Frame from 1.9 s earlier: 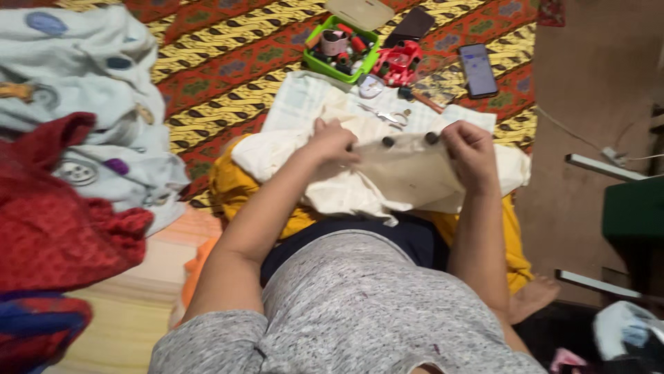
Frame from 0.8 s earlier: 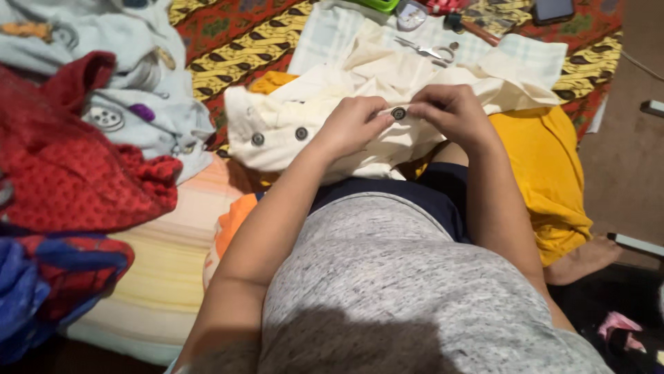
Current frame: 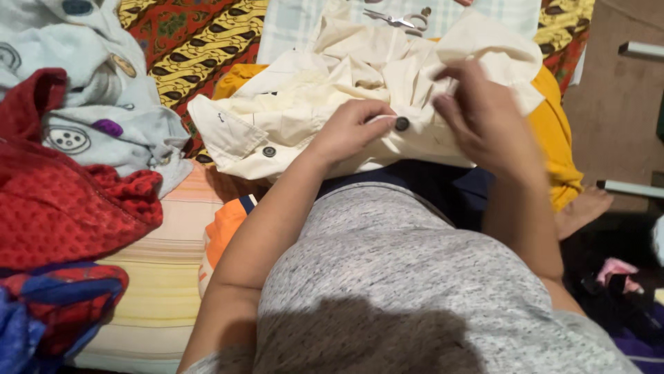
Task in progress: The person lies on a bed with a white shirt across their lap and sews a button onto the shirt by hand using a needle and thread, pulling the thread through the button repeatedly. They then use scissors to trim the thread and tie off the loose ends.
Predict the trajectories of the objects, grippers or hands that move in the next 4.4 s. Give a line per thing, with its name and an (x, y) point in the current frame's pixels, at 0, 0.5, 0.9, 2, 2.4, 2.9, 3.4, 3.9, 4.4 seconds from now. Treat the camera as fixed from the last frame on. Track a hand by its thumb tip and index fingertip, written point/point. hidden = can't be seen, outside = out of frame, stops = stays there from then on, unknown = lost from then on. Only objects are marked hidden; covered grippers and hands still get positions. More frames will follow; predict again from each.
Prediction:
white shirt with dark buttons: (368, 96) (375, 94) (381, 103) (405, 106) (411, 95) (396, 100) (387, 112) (381, 117) (380, 129)
sewing needle with black thread: hidden hidden hidden (422, 127) (432, 116) (420, 118) (413, 130) (403, 133) (399, 144)
left hand: (392, 124)/(394, 122) (374, 125)/(376, 124) (379, 130)/(381, 129) (408, 130)/(409, 128) (416, 119)/(419, 117) (402, 120)/(406, 118) (398, 133)/(400, 132) (390, 138)/(391, 137) (384, 150)/(387, 148)
right hand: (437, 101)/(446, 81) (412, 113)/(394, 93) (397, 132)/(395, 125) (427, 134)/(426, 131) (437, 122)/(437, 117) (430, 130)/(423, 123) (420, 136)/(415, 133) (408, 137)/(408, 136) (404, 149)/(405, 147)

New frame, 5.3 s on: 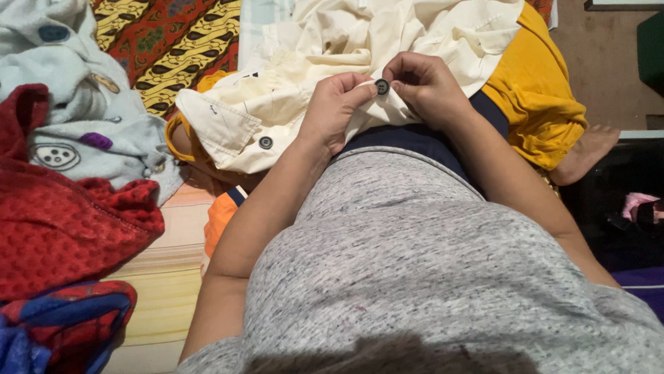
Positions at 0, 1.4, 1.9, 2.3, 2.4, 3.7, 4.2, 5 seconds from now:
white shirt with dark buttons: (358, 64) (341, 69) (340, 63) (341, 64) (339, 65) (329, 58) (330, 53) (327, 57)
sewing needle with black thread: (389, 80) (454, 35) (466, 35) (378, 67) (361, 82) (346, 89) (351, 81) (361, 76)
left hand: (374, 87)/(375, 90) (347, 86)/(341, 87) (340, 85)/(331, 86) (342, 88)/(334, 88) (341, 87)/(333, 87) (332, 92)/(332, 84) (343, 88)/(340, 84) (351, 91)/(351, 81)
right hand: (391, 88)/(388, 85) (445, 38)/(445, 40) (460, 36)/(459, 41) (385, 74)/(383, 66) (364, 85)/(364, 77) (352, 98)/(351, 93) (356, 79)/(353, 80) (370, 73)/(366, 79)

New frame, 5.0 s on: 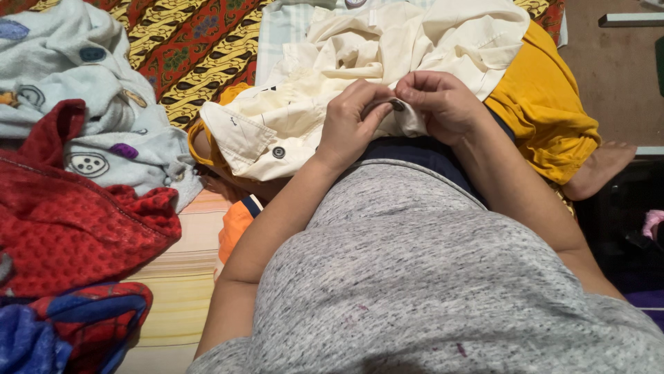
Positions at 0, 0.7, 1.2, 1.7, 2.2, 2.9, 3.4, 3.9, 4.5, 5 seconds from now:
sewing needle with black thread: (396, 91) (424, 67) (457, 41) (491, 26) (522, 20) (394, 98) (395, 96) (396, 94) (388, 94) (406, 79)
left hand: (389, 105)/(389, 96) (388, 108)/(385, 103) (386, 105)/(389, 103) (385, 105)/(387, 102) (381, 104)/(383, 106) (379, 107)/(379, 104) (379, 103)/(380, 100) (383, 100)/(383, 99) (379, 98)/(380, 97) (375, 100)/(377, 96)
right hand: (405, 88)/(401, 94) (423, 63)/(417, 71) (458, 37)/(453, 43) (500, 20)/(490, 28) (530, 14)/(516, 21) (407, 101)/(399, 96) (405, 94)/(400, 93) (406, 95)/(402, 94) (398, 84)/(388, 78) (383, 106)/(386, 100)

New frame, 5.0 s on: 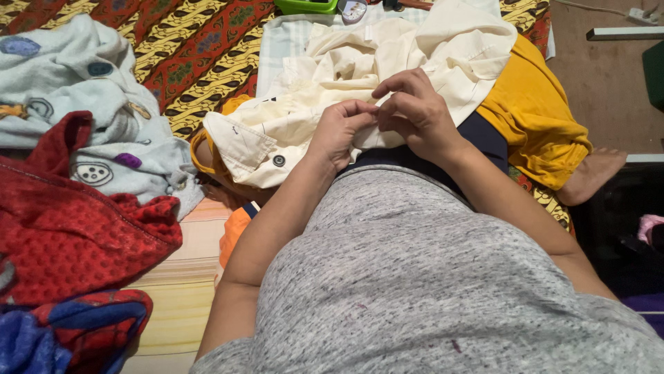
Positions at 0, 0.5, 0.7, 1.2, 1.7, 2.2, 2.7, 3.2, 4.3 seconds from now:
sewing needle with black thread: (404, 96) (423, 80) (404, 99) (386, 104) (389, 105) (388, 106) (387, 109) (392, 110) (412, 97)
left hand: (374, 116)/(375, 112) (367, 105)/(369, 103) (366, 104)/(368, 104) (370, 105)/(370, 103) (370, 105)/(369, 101) (372, 105)/(371, 102) (377, 111)/(380, 106) (385, 116)/(386, 109) (390, 124)/(390, 117)
right hand: (382, 121)/(384, 115) (422, 79)/(429, 75) (407, 102)/(411, 99) (398, 110)/(394, 106) (400, 114)/(394, 106) (397, 113)/(393, 107) (388, 117)/(396, 107) (394, 106)/(391, 107) (424, 75)/(416, 83)

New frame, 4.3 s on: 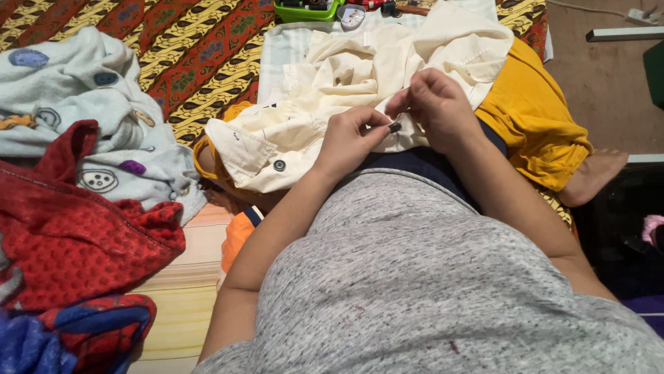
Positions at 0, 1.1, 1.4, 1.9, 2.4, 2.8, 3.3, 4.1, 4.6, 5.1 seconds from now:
sewing needle with black thread: (407, 102) (423, 74) (396, 109) (394, 111) (395, 112) (396, 110) (396, 111) (395, 114) (387, 107) (381, 110)
left hand: (386, 129)/(385, 122) (381, 123)/(382, 121) (380, 120)/(381, 120) (380, 119)/(383, 118) (384, 119)/(388, 121) (384, 117)/(388, 118) (383, 120)/(386, 121) (383, 122)/(387, 121) (378, 111)/(382, 112) (376, 113)/(380, 115)
right hand: (418, 80)/(411, 88) (425, 81)/(422, 74) (400, 112)/(398, 110) (401, 113)/(396, 111) (401, 116)/(398, 115) (405, 120)/(399, 115) (402, 116)/(399, 113) (400, 117)/(400, 116) (399, 101)/(387, 95) (388, 115)/(384, 102)

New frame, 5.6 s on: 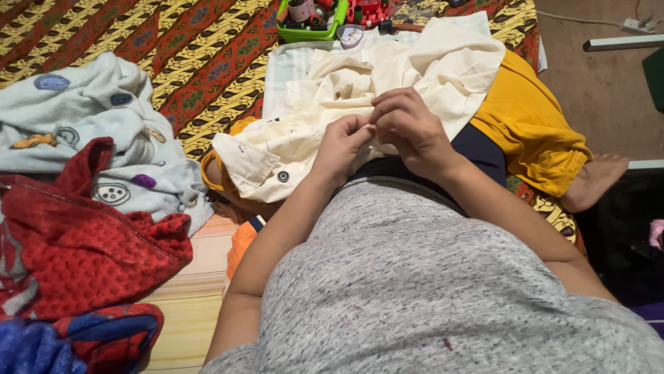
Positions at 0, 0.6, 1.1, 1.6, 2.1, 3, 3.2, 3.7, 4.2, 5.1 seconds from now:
sewing needle with black thread: (392, 111) (407, 99) (378, 119) (384, 124) (383, 119) (392, 110) (400, 102) (423, 78) (463, 62) (393, 96)
left hand: (373, 127)/(377, 130) (364, 120)/(357, 122) (364, 123)/(359, 124) (370, 128)/(364, 130) (377, 124)/(372, 121) (384, 119)/(383, 116) (385, 119)/(383, 120) (379, 116)/(378, 119) (378, 117)/(379, 117) (374, 116)/(378, 111)
right hand: (382, 134)/(385, 131) (407, 101)/(412, 98) (385, 128)/(385, 120) (382, 131)/(389, 120) (385, 125)/(387, 114) (398, 101)/(396, 107) (414, 85)/(409, 94) (433, 80)/(431, 73) (465, 61)/(461, 64) (399, 101)/(394, 94)

